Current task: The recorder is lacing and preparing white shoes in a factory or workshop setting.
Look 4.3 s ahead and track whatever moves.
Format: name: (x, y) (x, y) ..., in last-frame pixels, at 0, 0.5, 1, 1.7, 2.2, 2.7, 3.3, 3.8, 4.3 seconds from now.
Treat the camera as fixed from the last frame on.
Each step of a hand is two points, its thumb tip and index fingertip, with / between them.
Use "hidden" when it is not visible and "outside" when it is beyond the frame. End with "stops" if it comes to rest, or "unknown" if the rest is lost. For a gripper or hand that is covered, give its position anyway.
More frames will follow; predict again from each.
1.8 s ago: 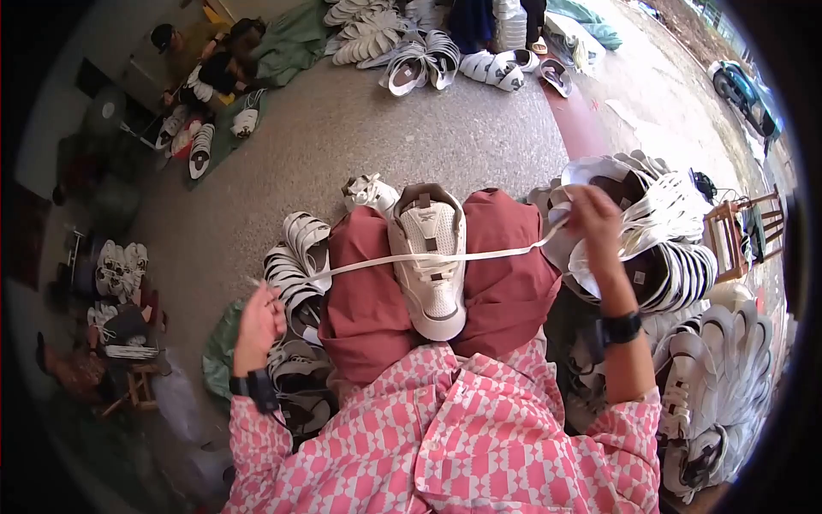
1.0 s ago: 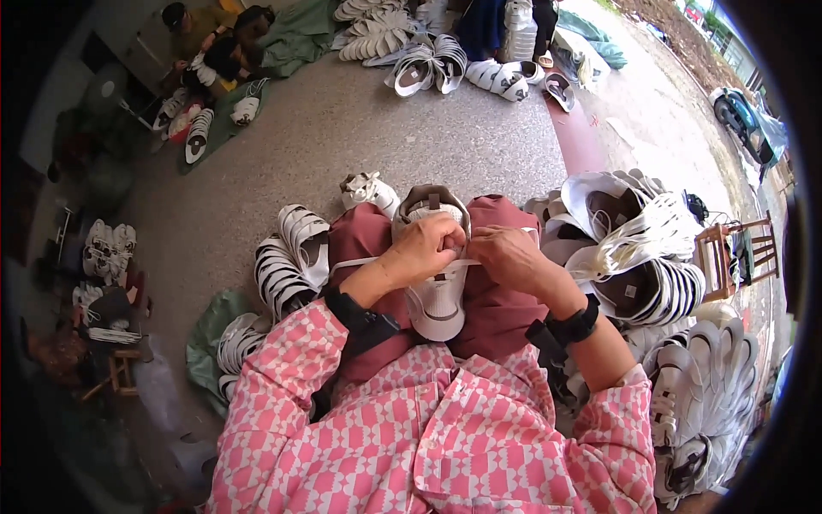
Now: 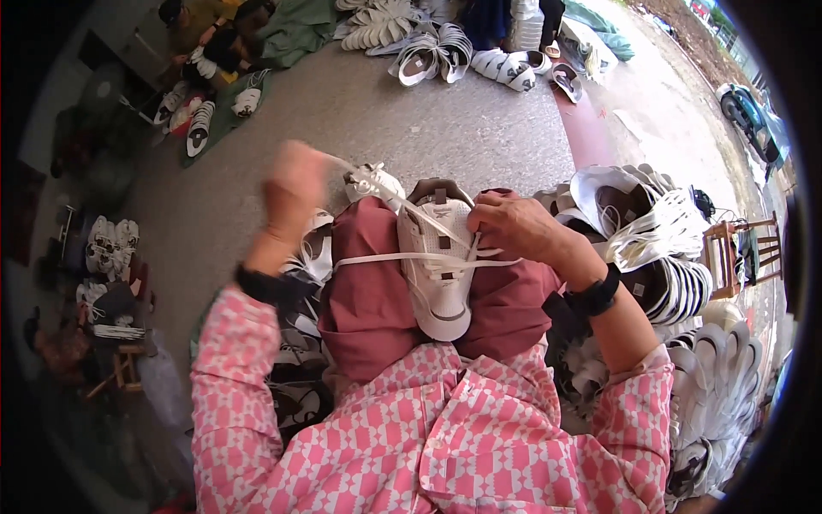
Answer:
flat white shoelace: (444, 257) (428, 253) (449, 246) (432, 261) (450, 259) (451, 264) (446, 268) (451, 266) (463, 253)
left hand: (318, 162)/(317, 165) (367, 287)/(378, 287) (275, 250)/(285, 249) (236, 266)/(250, 269) (416, 257)/(414, 257) (418, 256)/(413, 263) (417, 258)/(428, 231) (423, 258)/(423, 243) (432, 262)/(426, 251)
right hand: (486, 244)/(480, 229) (484, 240)/(470, 227) (505, 222)/(502, 217) (517, 261)/(517, 261) (439, 289)/(438, 262) (441, 282)/(434, 263) (439, 278)/(436, 267) (438, 255)/(428, 247) (481, 201)/(463, 202)

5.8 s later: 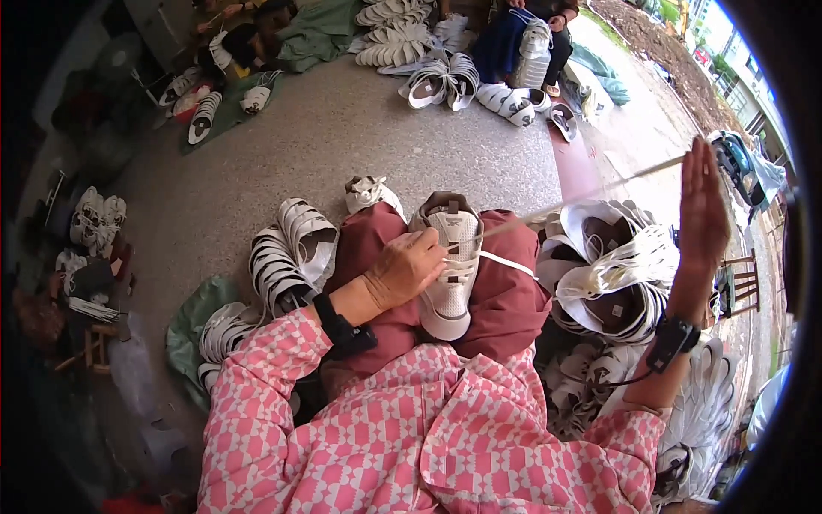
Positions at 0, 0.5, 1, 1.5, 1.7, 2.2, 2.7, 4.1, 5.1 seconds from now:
flat white shoelace: (470, 251) (473, 253) (471, 255) (481, 254) (475, 252) (453, 269) (463, 263) (451, 273) (449, 274)
left hand: (442, 265)/(441, 258) (435, 270)/(438, 264) (439, 271)/(440, 270) (445, 245)/(449, 212) (447, 238)/(440, 207) (463, 226)/(464, 213) (457, 244)/(466, 228) (449, 255)/(465, 228) (456, 238)/(458, 220)
right hand: (715, 190)/(704, 145) (635, 192)/(617, 167) (637, 201)/(619, 176) (702, 227)/(703, 216) (713, 238)/(722, 223) (532, 254)/(527, 246) (604, 249)/(595, 246) (478, 263)/(477, 257) (469, 255)/(467, 244)

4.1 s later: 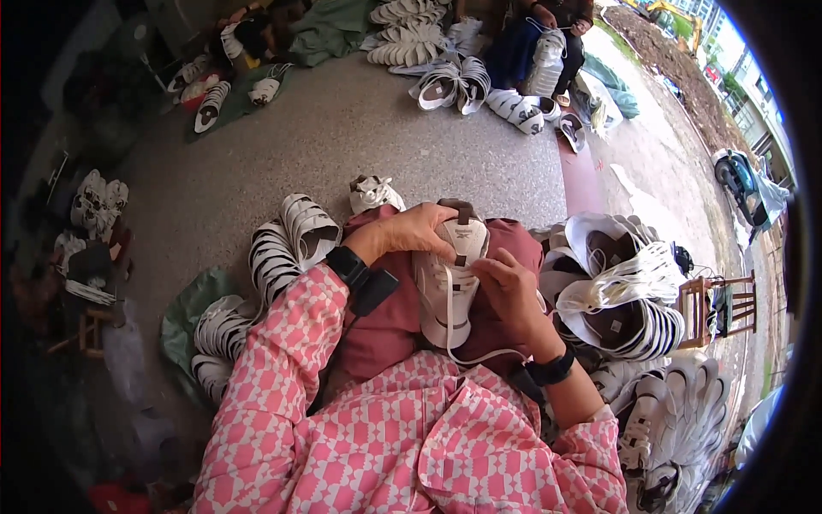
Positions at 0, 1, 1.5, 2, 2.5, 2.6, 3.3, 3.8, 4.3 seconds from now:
flat white shoelace: (453, 279) (452, 280) (446, 269) (436, 262) (449, 269) (451, 273) (452, 277) (438, 261) (434, 263)
left hand: (453, 261)/(470, 235) (461, 244)/(464, 226) (404, 233)/(396, 232) (296, 249)/(291, 235) (441, 259)/(448, 245) (441, 258)/(448, 249) (445, 271)/(458, 262) (279, 225)/(289, 227) (104, 248)/(123, 254)
right hand: (482, 270)/(481, 265) (473, 262)/(471, 251) (482, 248)/(480, 241) (501, 245)/(498, 241) (474, 262)/(473, 255) (476, 263)/(474, 255) (485, 243)/(489, 224) (476, 232)/(473, 220) (460, 247)/(458, 231)

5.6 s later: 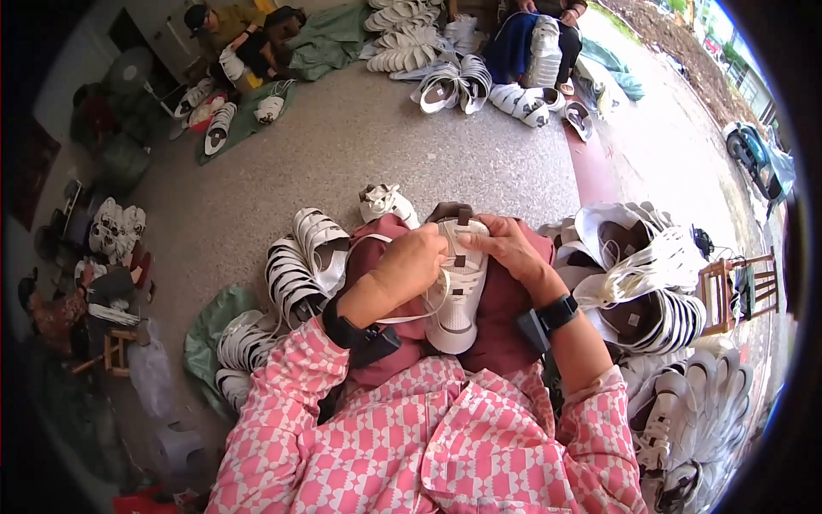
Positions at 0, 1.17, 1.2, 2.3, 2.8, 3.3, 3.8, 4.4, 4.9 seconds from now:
flat white shoelace: (444, 272) (446, 277) (446, 277) (449, 276) (473, 262) (471, 263) (465, 270) stops
left hand: (441, 254)/(439, 256) (448, 264)/(450, 254) (449, 263)/(450, 251) (447, 266)/(460, 222) (460, 236)/(464, 232) (461, 230)/(466, 206) (476, 253)/(473, 251) (470, 263)/(470, 255) (472, 259)/(470, 254)
right hand: (464, 240)/(455, 230) (472, 271)/(460, 240) (471, 271)/(460, 240) (475, 272)/(474, 266) (664, 243)/(657, 237) (634, 256)/(630, 245) (503, 267)/(498, 263) (495, 265)/(489, 262) (499, 261)/(494, 245)

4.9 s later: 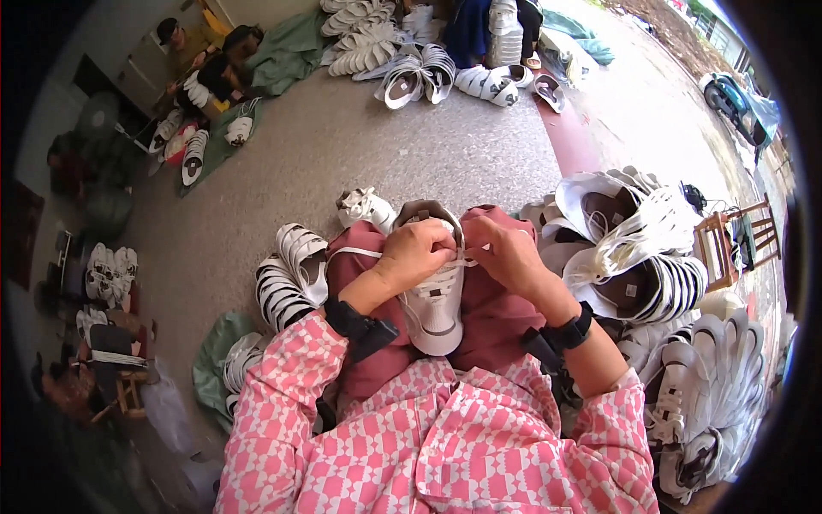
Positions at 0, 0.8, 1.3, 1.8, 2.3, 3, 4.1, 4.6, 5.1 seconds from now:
flat white shoelace: (443, 266) (431, 261) (436, 261) (430, 258) (420, 256) (421, 261) (443, 252) (443, 257) (446, 260)
left hand: (451, 254)/(449, 249) (341, 243)/(334, 226) (418, 242)/(411, 222) (375, 261)/(400, 268) (267, 251)/(279, 245) (254, 280)/(270, 267) (454, 252)/(454, 247) stops
right hand: (479, 252)/(472, 237) (497, 253)/(485, 243) (469, 247)/(467, 241) (501, 236)/(498, 225) (485, 229)/(483, 226) (484, 258)/(486, 250) (468, 261)/(473, 250) stops

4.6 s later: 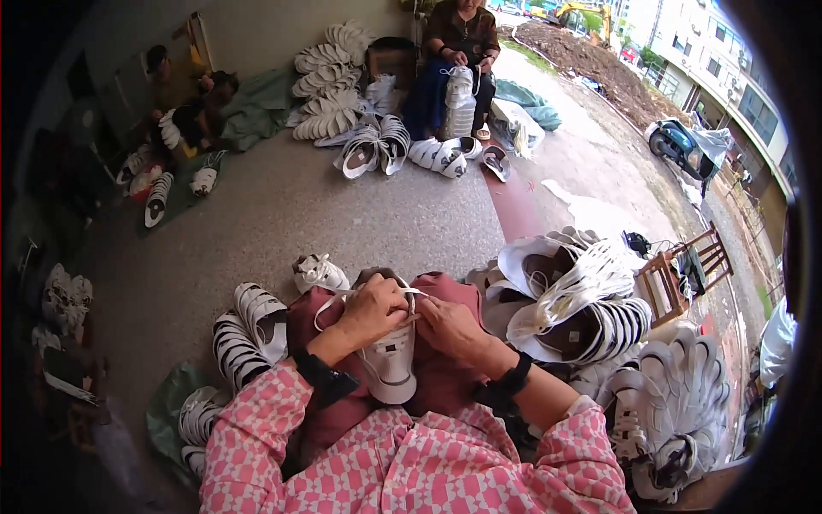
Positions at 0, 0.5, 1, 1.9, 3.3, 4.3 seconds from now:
flat white shoelace: (393, 319) (395, 321) (395, 318) (393, 319) (379, 324) (352, 324)
left hand: (403, 315)/(402, 309) (402, 316)/(401, 308) (403, 310)/(397, 305) (398, 310)/(395, 305) (356, 362)/(358, 375) (197, 321)/(200, 306)
right hand: (419, 322)/(422, 310) (418, 324)/(423, 315) (408, 319)/(416, 311) (412, 325)/(418, 314) (432, 312)/(435, 311) (386, 323)/(384, 319)

